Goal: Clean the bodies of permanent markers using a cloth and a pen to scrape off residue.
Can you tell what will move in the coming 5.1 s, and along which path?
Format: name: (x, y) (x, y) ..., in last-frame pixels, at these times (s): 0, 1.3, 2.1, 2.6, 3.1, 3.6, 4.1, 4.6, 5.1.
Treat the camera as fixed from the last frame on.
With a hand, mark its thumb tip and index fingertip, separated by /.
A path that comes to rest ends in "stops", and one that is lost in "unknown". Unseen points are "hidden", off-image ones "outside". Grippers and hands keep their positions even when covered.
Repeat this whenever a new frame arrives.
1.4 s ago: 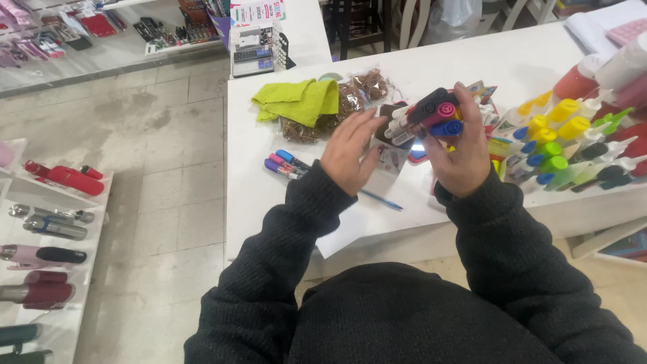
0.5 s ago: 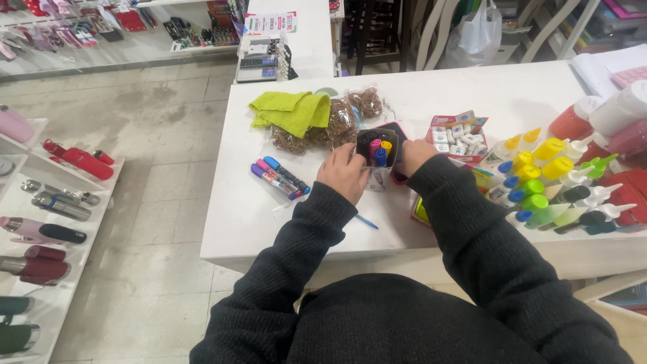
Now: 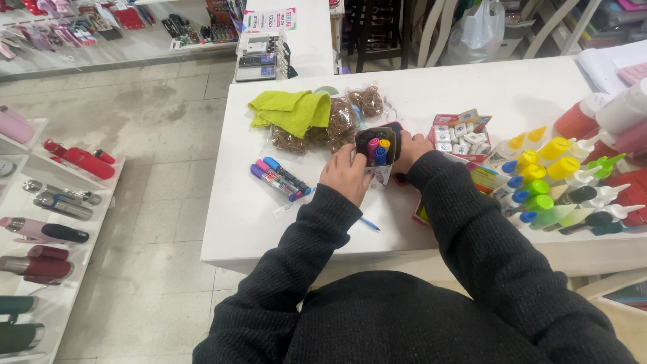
open cardboard marker box: (375, 158) (362, 172) stops
blue ballpoint pen: (368, 222) (342, 206) (342, 189) (345, 194) (367, 212) stops
purple-capped marker: (272, 183) (272, 183) (272, 183) (272, 183) (274, 198) (247, 206) (247, 206) (252, 204) (243, 201)
pink-capped marker: (278, 178) (278, 178) (278, 178) (278, 178) (277, 191) (250, 202) (250, 202) (253, 200) (247, 201)
black marker with blue cap: (287, 176) (287, 176) (287, 176) (287, 176) (287, 176) (284, 190) (269, 189) (238, 199) (238, 199)
white sheet of paper: (349, 241) (338, 232) (325, 226) (315, 238) (280, 255) (280, 255) hidden hidden hidden
left hand: (371, 168)/(357, 164) (329, 209)/(323, 190) (333, 253)/(326, 227) (294, 232)/(289, 218) (270, 225)/(269, 213) (263, 227)/(266, 214) (266, 223)/(268, 211) (266, 221)/(267, 211) (253, 214)/(255, 199)
right hand: (387, 166)/(403, 133) (366, 225)/(372, 221) (360, 222)/(354, 201) (340, 224)/(342, 210) (291, 228)/(292, 212) (302, 208)/(307, 194) (304, 202)/(307, 190) (282, 222)/(288, 214) (268, 229)/(273, 221)

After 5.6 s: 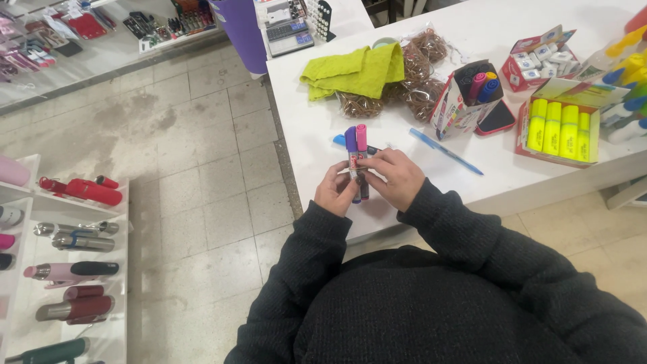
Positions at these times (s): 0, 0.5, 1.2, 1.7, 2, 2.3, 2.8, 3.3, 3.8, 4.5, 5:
purple-capped marker: (354, 164) (346, 162) (336, 166) (318, 166) (317, 167) (334, 170) (349, 178) (349, 173) (352, 179) (344, 176) (325, 168)
pink-capped marker: (363, 162) (355, 159) (341, 160) (320, 155) (318, 156) (334, 159) (341, 169) (351, 162) (353, 169) (339, 161) (315, 154)
small rubber band: hidden hidden hidden hidden hidden hidden hidden hidden hidden (365, 187) (376, 176)
left hand: (361, 180)/(352, 162) (357, 182)/(342, 160) (343, 169)/(338, 160) (317, 158)/(313, 157) (312, 158)/(309, 157) (328, 160)/(326, 152) (335, 162)/(337, 158) (344, 155)/(341, 145) (348, 160)/(348, 147) (338, 157)/(335, 148) (314, 153)/(304, 149)
right hand: (365, 170)/(360, 161) (358, 167)/(357, 163) (354, 183)/(357, 177) (359, 197)/(361, 193) (361, 194)/(359, 186) (373, 170)/(367, 161) (374, 180)/(350, 166) (377, 172)/(372, 157) (370, 178)/(359, 173) (373, 185)/(368, 185) (386, 176)/(390, 174)

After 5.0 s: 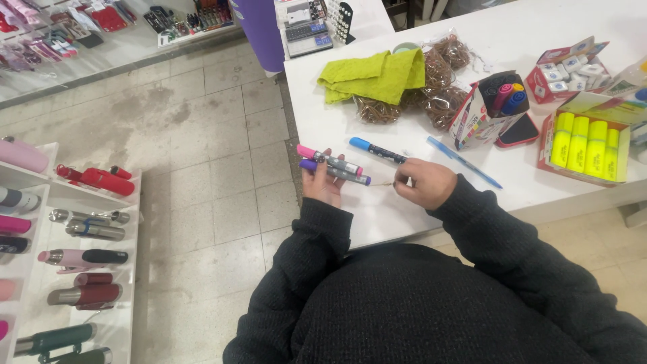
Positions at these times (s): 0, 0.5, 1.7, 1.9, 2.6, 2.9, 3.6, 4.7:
purple-capped marker: (336, 173) (351, 178) (350, 182) (344, 175) (382, 230) (376, 212) (428, 219) (453, 169)
pink-capped marker: (330, 161) (356, 165) (369, 163) stops
lime green cloth: (373, 76) (373, 76) (379, 110) (396, 115) (377, 178) (413, 156) (480, 164) (467, 189)
small rubber band: (388, 184) (394, 180) (397, 175) (397, 174) (397, 174) (397, 174) (397, 174) hidden
left hand: (325, 157)/(315, 152) (355, 160)/(336, 150) (350, 162)/(338, 147) (338, 153)/(336, 142) (380, 185)/(393, 174) (378, 190)/(381, 175) (422, 215)/(430, 204) (453, 180)/(447, 165)
right hand: (398, 184)/(402, 182) (403, 179)/(405, 177) (408, 86)/(432, 66) (413, 92)/(418, 59) (388, 178)/(403, 164) (428, 153)/(419, 150) (471, 170)/(460, 154) (461, 212)/(447, 204)

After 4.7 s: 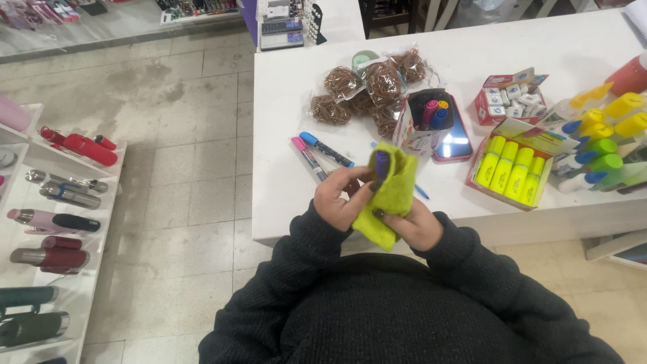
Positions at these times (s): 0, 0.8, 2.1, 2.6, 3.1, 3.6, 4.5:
purple-capped marker: (381, 174) (343, 173) (286, 161) (297, 173) stops
lime green cloth: (388, 194) (389, 165) (356, 200) (333, 204) (344, 197) stops
left hand: (377, 184)/(373, 169) (338, 158)/(338, 137) (265, 149)/(258, 125) (279, 169)/(271, 145) (279, 173)/(274, 155) (306, 185)/(299, 163) (301, 178)/(307, 164)
right hand: (385, 216)/(375, 207) (391, 200)/(379, 183) (377, 211)/(364, 197) (341, 217)/(336, 193) (350, 201)/(348, 188) (355, 205)/(352, 191) (354, 212)/(350, 192)

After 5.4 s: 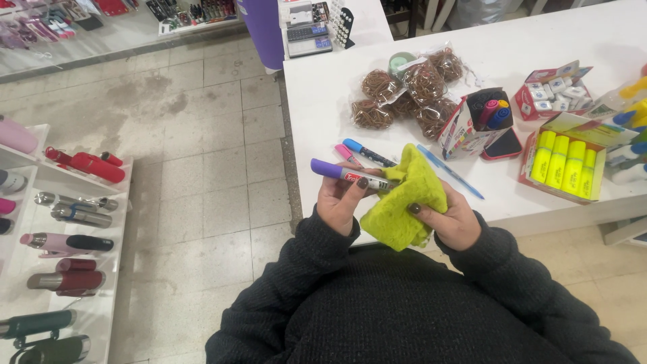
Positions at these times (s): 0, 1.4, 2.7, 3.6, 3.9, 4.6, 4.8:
purple-capped marker: (353, 176) (347, 177) (335, 176) (362, 188) (372, 192) (383, 225) (389, 230)
lime green cloth: (405, 199) (406, 204) (425, 165) (396, 221) (395, 208) (408, 191) (414, 192)
left hand: (368, 180)/(363, 166) (338, 173)/(344, 164) (332, 173)/(324, 165) (390, 221)/(384, 215) (391, 203)/(387, 188) (388, 224)/(391, 216) (402, 224)/(404, 220)
right hand: (416, 212)/(412, 190) (418, 219)/(416, 190) (436, 176)/(438, 151) (388, 215)/(391, 193) (395, 206)/(394, 189) (417, 180)/(409, 179) (418, 184)/(415, 174)

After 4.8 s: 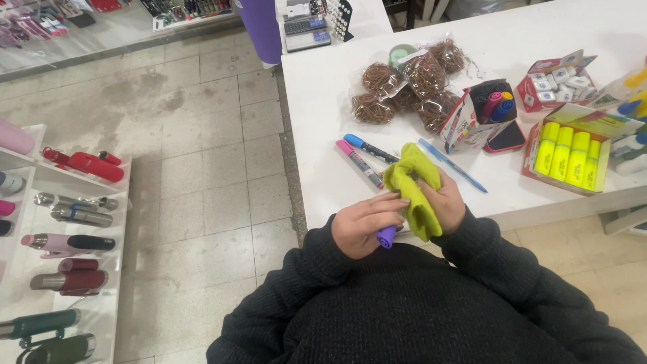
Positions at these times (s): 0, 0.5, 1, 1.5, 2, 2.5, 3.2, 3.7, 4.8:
purple-capped marker: (389, 227) (383, 218) (363, 181) (364, 184) (358, 181) (349, 177) (363, 200) (368, 203) (368, 203)
pink-capped marker: (360, 164) (360, 164) (360, 164) (360, 164) (360, 164) (360, 164) (360, 164) (365, 171) (375, 191)
lime green cloth: (413, 188) (413, 191) (420, 189) (422, 192) (411, 189) (422, 176) (436, 166) (456, 160) (416, 202)
left hand: (401, 221)/(403, 218) (396, 219)/(394, 208) (354, 182)/(347, 173) (353, 183)/(346, 176) (352, 182)/(341, 174) (346, 171)/(325, 152) (354, 182)/(337, 164) (355, 163)/(362, 158) (365, 162)/(367, 172)
right hand: (418, 180)/(414, 170) (416, 184)/(415, 173) (437, 179)/(422, 179) (444, 171)/(423, 174) (420, 179)/(413, 170) (430, 172)/(430, 158) (452, 165)/(451, 149) (472, 159)/(470, 143) (421, 195)/(418, 189)

